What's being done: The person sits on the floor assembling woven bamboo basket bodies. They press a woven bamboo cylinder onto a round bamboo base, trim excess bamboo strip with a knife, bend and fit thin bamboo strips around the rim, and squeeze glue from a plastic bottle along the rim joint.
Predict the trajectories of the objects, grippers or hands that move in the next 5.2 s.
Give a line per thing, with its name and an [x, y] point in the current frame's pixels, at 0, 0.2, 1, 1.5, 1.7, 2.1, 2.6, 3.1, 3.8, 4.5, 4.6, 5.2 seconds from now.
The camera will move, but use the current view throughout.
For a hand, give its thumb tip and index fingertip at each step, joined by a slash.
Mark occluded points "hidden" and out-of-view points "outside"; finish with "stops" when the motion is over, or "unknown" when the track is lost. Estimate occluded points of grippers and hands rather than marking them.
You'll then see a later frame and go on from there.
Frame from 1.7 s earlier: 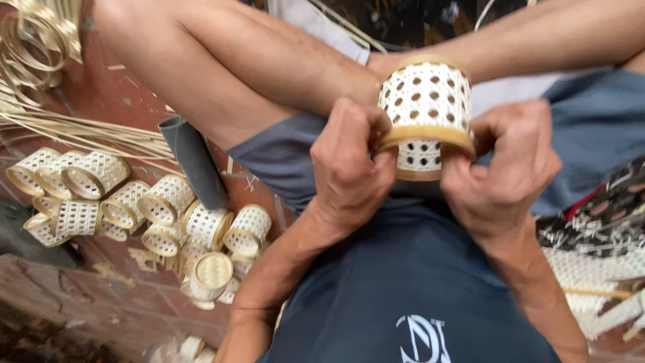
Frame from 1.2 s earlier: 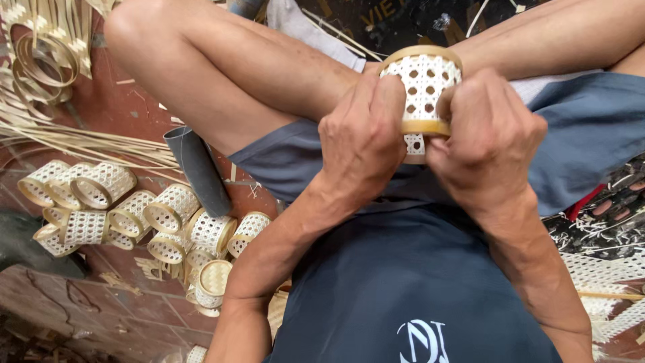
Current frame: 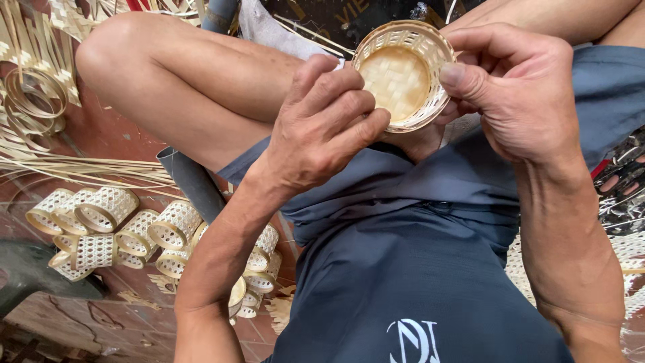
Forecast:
woven bamboo basket: [405, 77] [403, 80] [404, 103] [410, 113] [414, 113] [412, 108] [415, 94] [410, 101] [395, 125] [383, 119] [383, 111] [389, 126]
left hand: [367, 128]/[383, 111] [366, 135]/[385, 115] [371, 161]/[380, 150] [359, 195]/[369, 179] [365, 197]/[375, 172] [366, 187]/[377, 162] [379, 156]/[390, 135] [364, 148]/[367, 132] [389, 141]/[371, 100] [345, 73]/[350, 66] [348, 54]/[350, 48] [374, 109]/[375, 97]
right hand: [446, 69]/[441, 49] [445, 68]/[440, 53] [431, 162]/[431, 130] [455, 166]/[447, 154] [457, 165]/[451, 154] [454, 161]/[454, 156] [447, 157]/[424, 139] [453, 173]/[432, 158] [446, 108]/[451, 98] [383, 78]/[397, 60] [374, 63]/[388, 46] [407, 134]/[418, 109]

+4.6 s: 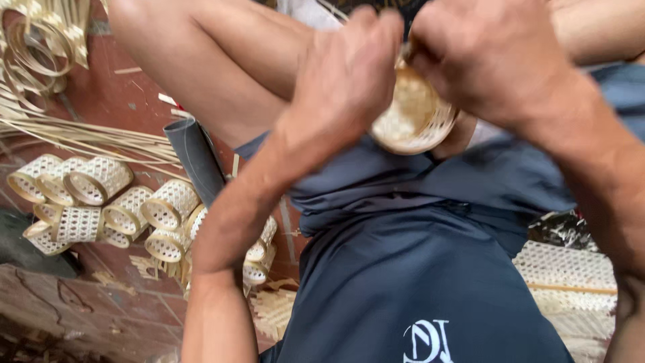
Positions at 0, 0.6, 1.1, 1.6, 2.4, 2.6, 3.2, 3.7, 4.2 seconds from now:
woven bamboo basket: [413, 106] [421, 120] [424, 119] [424, 34] [436, 23] [435, 22] [436, 21] [439, 6] [442, 19]
left hand: [385, 46]/[389, 40] [410, 102]/[415, 88] [407, 96]/[408, 84] [388, 20]/outside outside/[406, 2] outside/[403, 4] [397, 2]/outside [409, 21]/outside [411, 1]/outside
right hand: [413, 57]/[430, 42] [435, 131]/[451, 108] [445, 119]/[457, 96] [459, 19]/[470, 3] outside/[484, 5] outside [483, 32]/[480, 21] [483, 8]/outside [487, 11]/outside

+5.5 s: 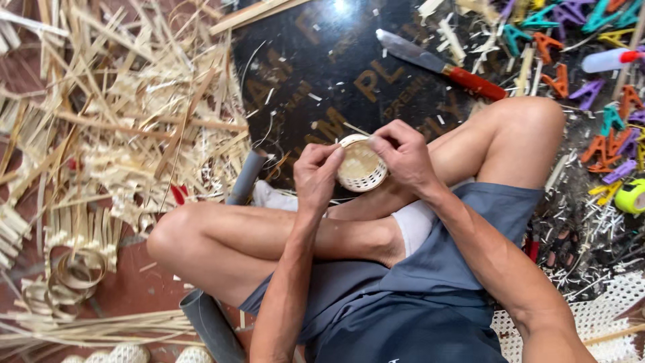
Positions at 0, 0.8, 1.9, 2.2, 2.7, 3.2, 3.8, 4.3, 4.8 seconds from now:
woven bamboo basket: [361, 163] [363, 163] [363, 161] [365, 163] [369, 169] [374, 173] [373, 176] [360, 182] [347, 191]
thin bamboo strip: hidden [436, 64] [386, 153] [378, 139] [367, 145] [467, 222] [458, 229] [461, 234] hidden
left hand: [341, 150]/[341, 145] [341, 149]/[349, 136] [348, 148]/[349, 139] [358, 140]/[358, 132] [356, 150]/[352, 148] [356, 157]/[353, 158] [356, 156]/[353, 159] [345, 167]/[339, 169] [336, 186]/[326, 184]
right hand: [373, 139]/[375, 140] outside [408, 160]/[397, 152] [398, 143]/[384, 136] [384, 147]/[371, 140] [377, 151]/[373, 147] [377, 152]/[374, 149] [365, 160]/[361, 157] [352, 177]/[347, 170]

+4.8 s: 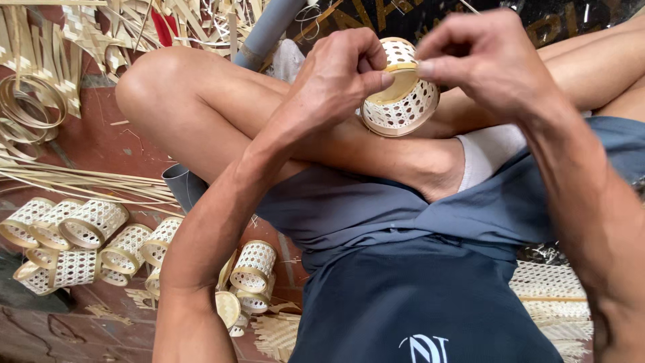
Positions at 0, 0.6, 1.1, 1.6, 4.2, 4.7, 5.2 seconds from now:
woven bamboo basket: [399, 88] [385, 84] [368, 85] [368, 75] [430, 79] [433, 70] [431, 70]
left hand: [388, 76]/[373, 70] [378, 108]/[366, 90] [363, 89]/[352, 75] [357, 69]/[347, 62] [405, 66]/[400, 66] [410, 87]/[405, 79] [406, 85]/[400, 81]
right hand: [413, 70]/[409, 58] [405, 102]/[405, 88] [376, 77]/[380, 66] [369, 54]/[370, 49] unknown

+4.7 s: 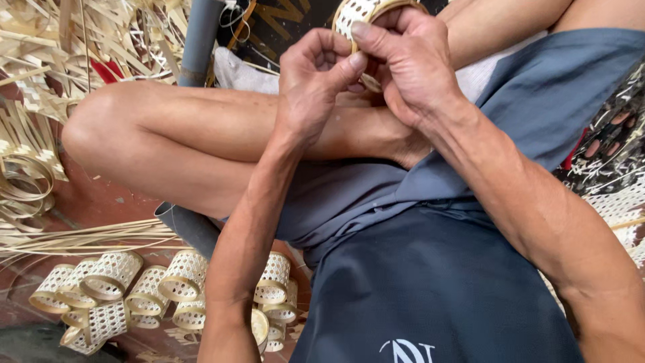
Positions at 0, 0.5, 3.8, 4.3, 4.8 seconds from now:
woven bamboo basket: [378, 30] [376, 30] [373, 46] [377, 48] [382, 33]
left hand: [360, 55]/[354, 49] [356, 55]/[349, 52] [336, 39]/[336, 47] [340, 47]/[336, 47] [369, 65]/[364, 33]

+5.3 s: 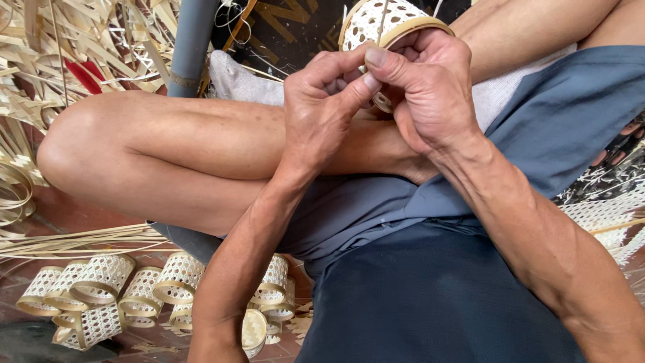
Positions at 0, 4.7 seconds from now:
left hand: [379, 77]/[374, 47] [372, 30]/[375, 25]
right hand: [380, 54]/[383, 37] [448, 26]/[441, 7]

